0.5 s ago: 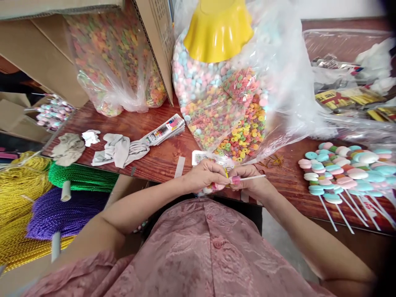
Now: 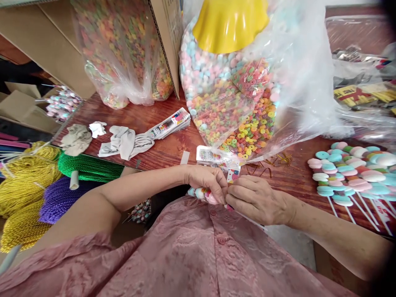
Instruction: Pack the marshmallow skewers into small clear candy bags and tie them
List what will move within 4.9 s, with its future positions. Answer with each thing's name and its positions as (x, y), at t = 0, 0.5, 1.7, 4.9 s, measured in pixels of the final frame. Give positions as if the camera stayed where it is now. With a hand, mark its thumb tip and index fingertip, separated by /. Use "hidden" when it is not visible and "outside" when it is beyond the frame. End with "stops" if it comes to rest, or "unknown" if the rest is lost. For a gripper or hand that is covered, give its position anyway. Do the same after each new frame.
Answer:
bagged marshmallow skewer: (212, 197) (229, 169) hidden hidden
left hand: (225, 207)/(225, 204) (224, 188)/(230, 190) (210, 184)/(218, 178) (213, 165)/(214, 169)
right hand: (234, 205)/(227, 203) (245, 163)/(239, 166) (269, 174)/(262, 171) (310, 196)/(309, 191)

